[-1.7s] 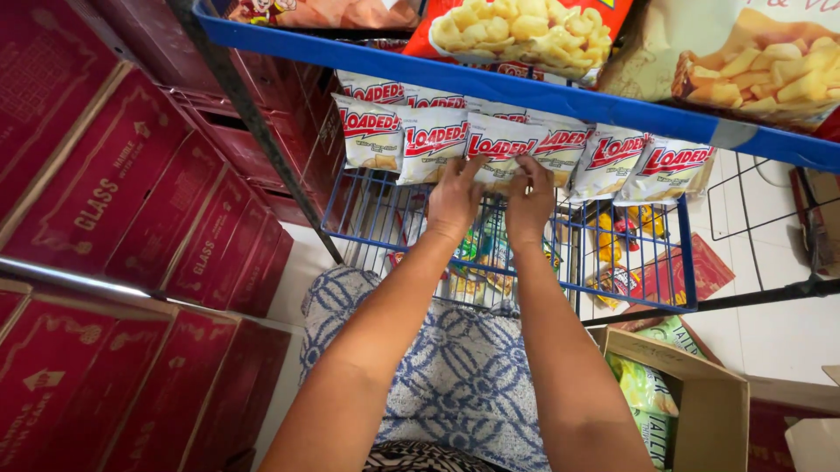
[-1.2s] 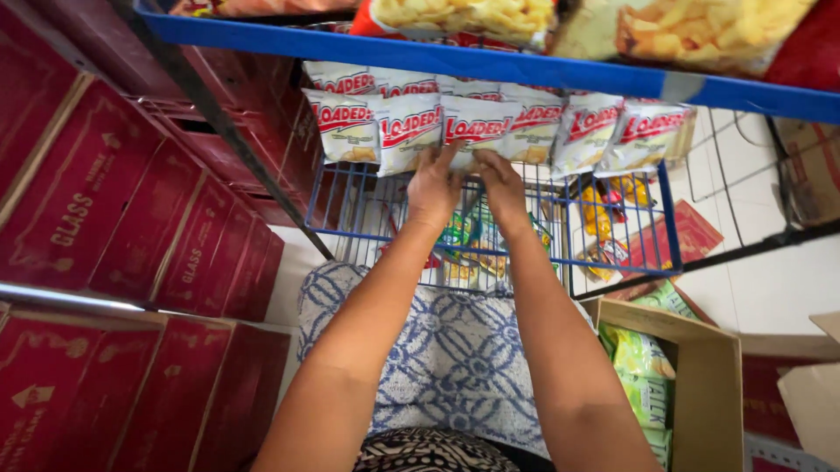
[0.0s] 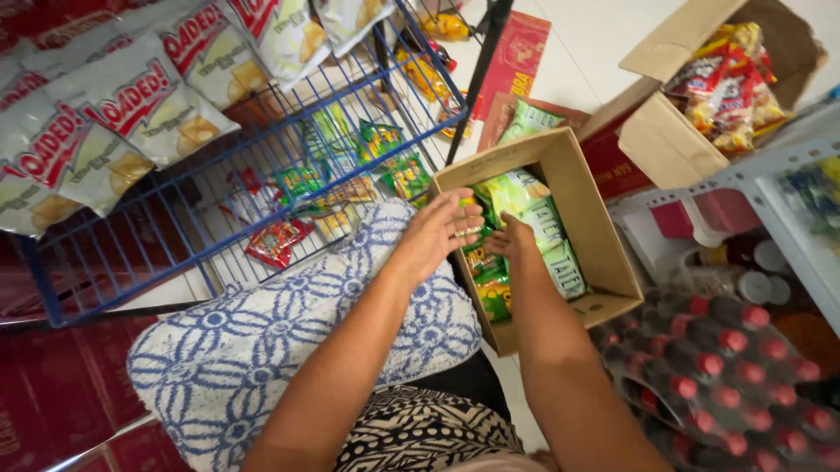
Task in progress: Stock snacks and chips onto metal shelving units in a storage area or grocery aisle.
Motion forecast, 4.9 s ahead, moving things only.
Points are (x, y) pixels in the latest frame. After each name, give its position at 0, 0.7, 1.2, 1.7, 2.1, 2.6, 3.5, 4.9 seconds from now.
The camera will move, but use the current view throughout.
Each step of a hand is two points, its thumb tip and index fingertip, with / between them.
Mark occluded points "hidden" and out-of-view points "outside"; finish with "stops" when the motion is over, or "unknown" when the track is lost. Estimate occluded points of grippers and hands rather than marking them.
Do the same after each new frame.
green Tater Thins chip bag: (522, 201) (529, 168) (372, 233) (287, 225) (271, 258) (270, 212) (264, 235) (300, 187)
left hand: (450, 198)/(467, 192) (432, 193)/(446, 183) (309, 238)/(333, 191) (249, 236)/(260, 224) (250, 241)/(251, 217) (215, 207)/(229, 195) (200, 208)/(201, 210) (204, 213)/(237, 208)
right hand: (503, 211)/(498, 227) (561, 195)/(558, 191) (424, 191)/(410, 186) (197, 281)/(182, 237) (231, 217)/(262, 206) (276, 163)/(294, 179) (264, 177)/(270, 176) (346, 167)/(347, 167)

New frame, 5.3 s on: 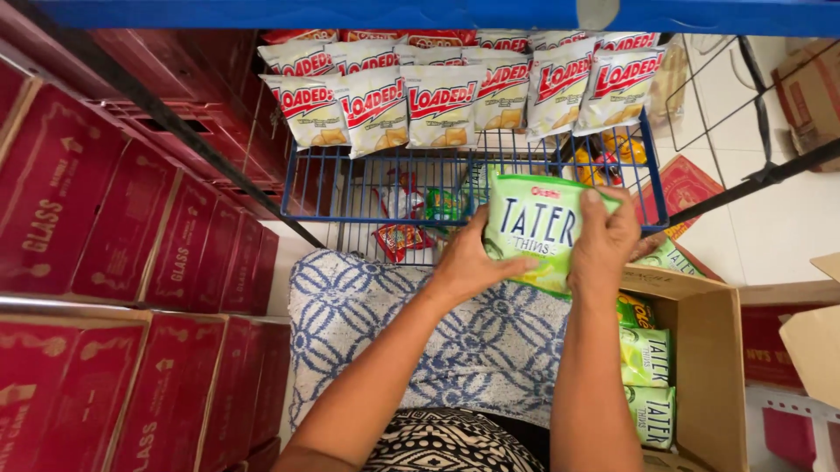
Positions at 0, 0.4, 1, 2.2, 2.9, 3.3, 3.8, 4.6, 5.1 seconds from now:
green Tater Thins chip bag: (542, 232) (528, 126) (517, 110) stops
green Tater Thins chip bag: (644, 357) (644, 357) (644, 357) (644, 357) (644, 357) (644, 357) (644, 357) (646, 355) (619, 354)
green Tater Thins chip bag: (651, 416) (651, 416) (651, 416) (651, 416) (651, 416) (651, 416) (651, 416) (664, 421) (625, 409)
left hand: (532, 266)/(507, 204) (526, 156)/(495, 121) (505, 149)/(481, 108) (393, 131)/(376, 122) (435, 152)/(413, 147) (443, 152)/(431, 138) (496, 172)/(511, 142) (646, 364)/(626, 351) (614, 358)/(587, 346)
right hand: (592, 194)/(592, 193) (545, 170)/(559, 136) (537, 140)/(543, 121) (486, 150)/(507, 125) (484, 148)/(506, 125) (489, 147)/(508, 123) (559, 199)/(554, 175) (657, 372)/(684, 368) (653, 364)/(654, 378)

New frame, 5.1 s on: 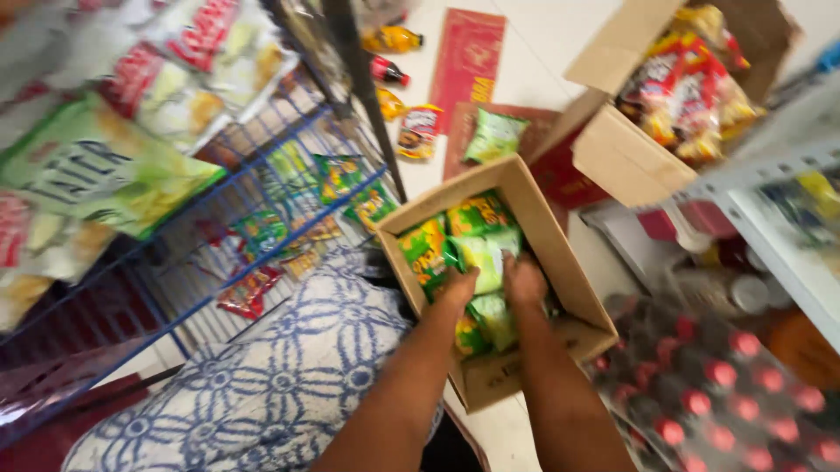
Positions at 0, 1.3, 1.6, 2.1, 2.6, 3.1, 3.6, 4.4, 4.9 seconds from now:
green Tater Thins chip bag: (483, 258) outside (39, 318) (154, 265) (145, 269) (153, 305) (164, 297) (190, 290) (188, 223)
green Tater Thins chip bag: (499, 315) (176, 258) (154, 266) (113, 280) stops
left hand: (476, 269)/(455, 267) outside (30, 356)/(42, 318) (93, 271)/(43, 217) (56, 242)/(54, 224) (57, 288)/(78, 280) (58, 289)/(63, 277) (120, 287)/(114, 269) (208, 284)/(183, 254)
right hand: (506, 254)/(518, 262) (180, 178)/(167, 173) (145, 226)/(156, 222) (168, 236)/(179, 186) (181, 213)/(166, 195) (202, 225)/(187, 224) (222, 223)/(221, 221) (225, 206)/(240, 230) (268, 164)/(270, 171)

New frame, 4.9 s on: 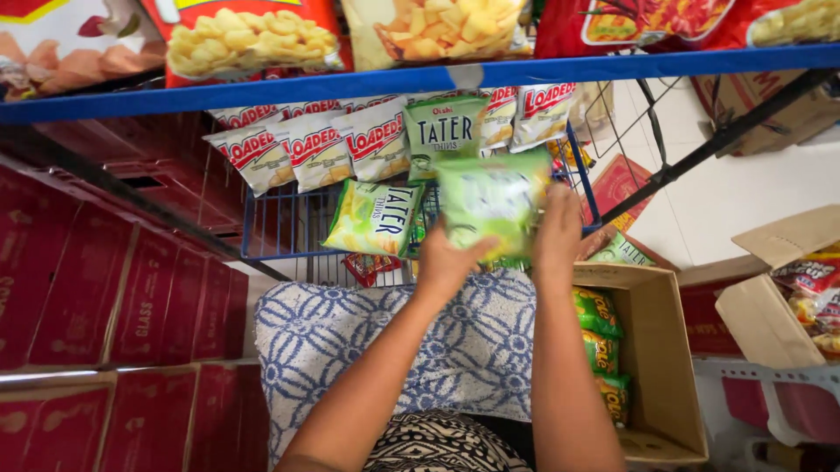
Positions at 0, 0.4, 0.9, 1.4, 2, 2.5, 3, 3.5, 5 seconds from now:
green Tater Thins chip bag: (492, 203) (455, 182) (479, 216) (500, 217) (463, 211) (551, 143) (536, 124) (530, 127) (530, 135)
left hand: (501, 245)/(479, 220) (468, 214)/(452, 205) (455, 181)/(452, 176) (453, 193)/(448, 180) (466, 232)/(445, 206) (530, 176)/(512, 146) (510, 162)/(490, 122) (503, 172)/(492, 139) (490, 155)/(479, 108)
right hand: (565, 192)/(551, 197) (526, 216)/(522, 220) (559, 216)/(555, 217) (573, 226)/(561, 227) (556, 220)/(573, 199) (561, 166)/(567, 146) (545, 134)/(556, 104) (549, 137)/(558, 108) (531, 122)/(577, 112)

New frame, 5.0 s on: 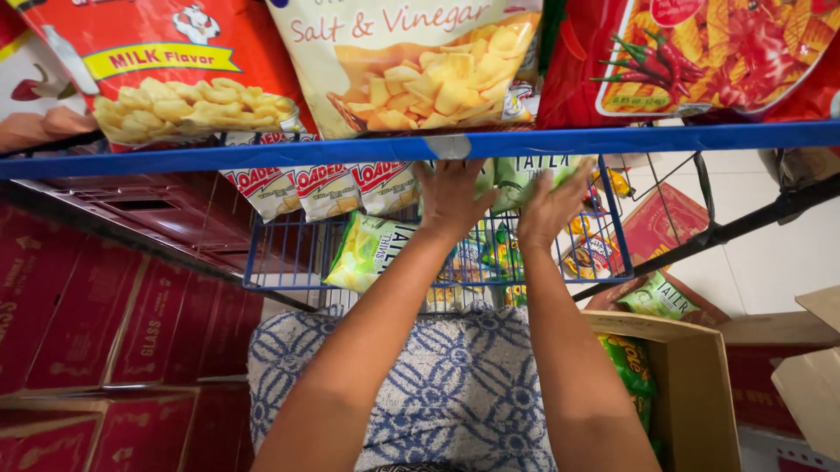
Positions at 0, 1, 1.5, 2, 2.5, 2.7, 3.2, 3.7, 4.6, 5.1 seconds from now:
green Tater Thins chip bag: (457, 181) (474, 184) (510, 183) (485, 181) (483, 161) stops
green Tater Thins chip bag: (541, 174) (571, 178) (565, 184) (580, 173) (576, 154) (567, 155) stops
green Tater Thins chip bag: (367, 253) (367, 253) (367, 253) (367, 253) (367, 253) (367, 253) (367, 253) (367, 253) (367, 253) (363, 285)
white Loaded snack bag: (386, 184) (386, 184) (386, 184) (386, 184) (386, 184) (373, 175) (372, 171) (376, 165) (348, 193) (348, 193)
white Loaded snack bag: (325, 187) (325, 187) (325, 187) (325, 187) (312, 183) (309, 178) (317, 178) stops
left hand: (492, 197)/(482, 147) (488, 139)/(484, 140) (513, 157)/(510, 164) (532, 193)/(538, 156) (374, 162)/(346, 136) (369, 173)/(352, 139) (378, 157)/(372, 134) (403, 198)/(395, 180) (322, 249)/(305, 238) (343, 295)/(332, 270)
right hand: (538, 165)/(593, 155) (627, 158)/(629, 155) (620, 161)/(642, 154) (569, 149)/(609, 143) (512, 170)/(517, 143) (405, 148)/(399, 121) (394, 155)/(392, 132) (447, 210)/(450, 203) (410, 241)/(423, 229) (393, 285)/(405, 248)

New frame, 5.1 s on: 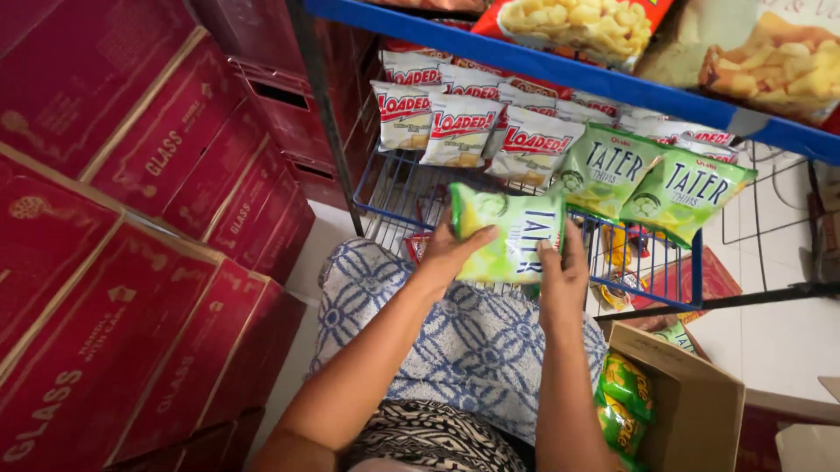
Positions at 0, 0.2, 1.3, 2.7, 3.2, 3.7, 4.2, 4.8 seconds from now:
green Tater Thins chip bag: (508, 236) (515, 244) (528, 267) (535, 294) (521, 292) (489, 268) (500, 271) (508, 275)
left hand: (494, 237)/(474, 214) (515, 245)/(511, 232) (487, 233)/(499, 245) (409, 131)/(380, 99) (533, 264)/(524, 225) (502, 284)/(496, 251) (501, 275)/(487, 244) (512, 288)/(497, 243)
right hand: (543, 245)/(558, 218) (558, 245)/(565, 230) (594, 249)/(588, 247) (602, 263)/(596, 267) (558, 231)/(553, 226) (547, 223)/(560, 200) (535, 246)/(535, 237) (547, 246)/(539, 249)

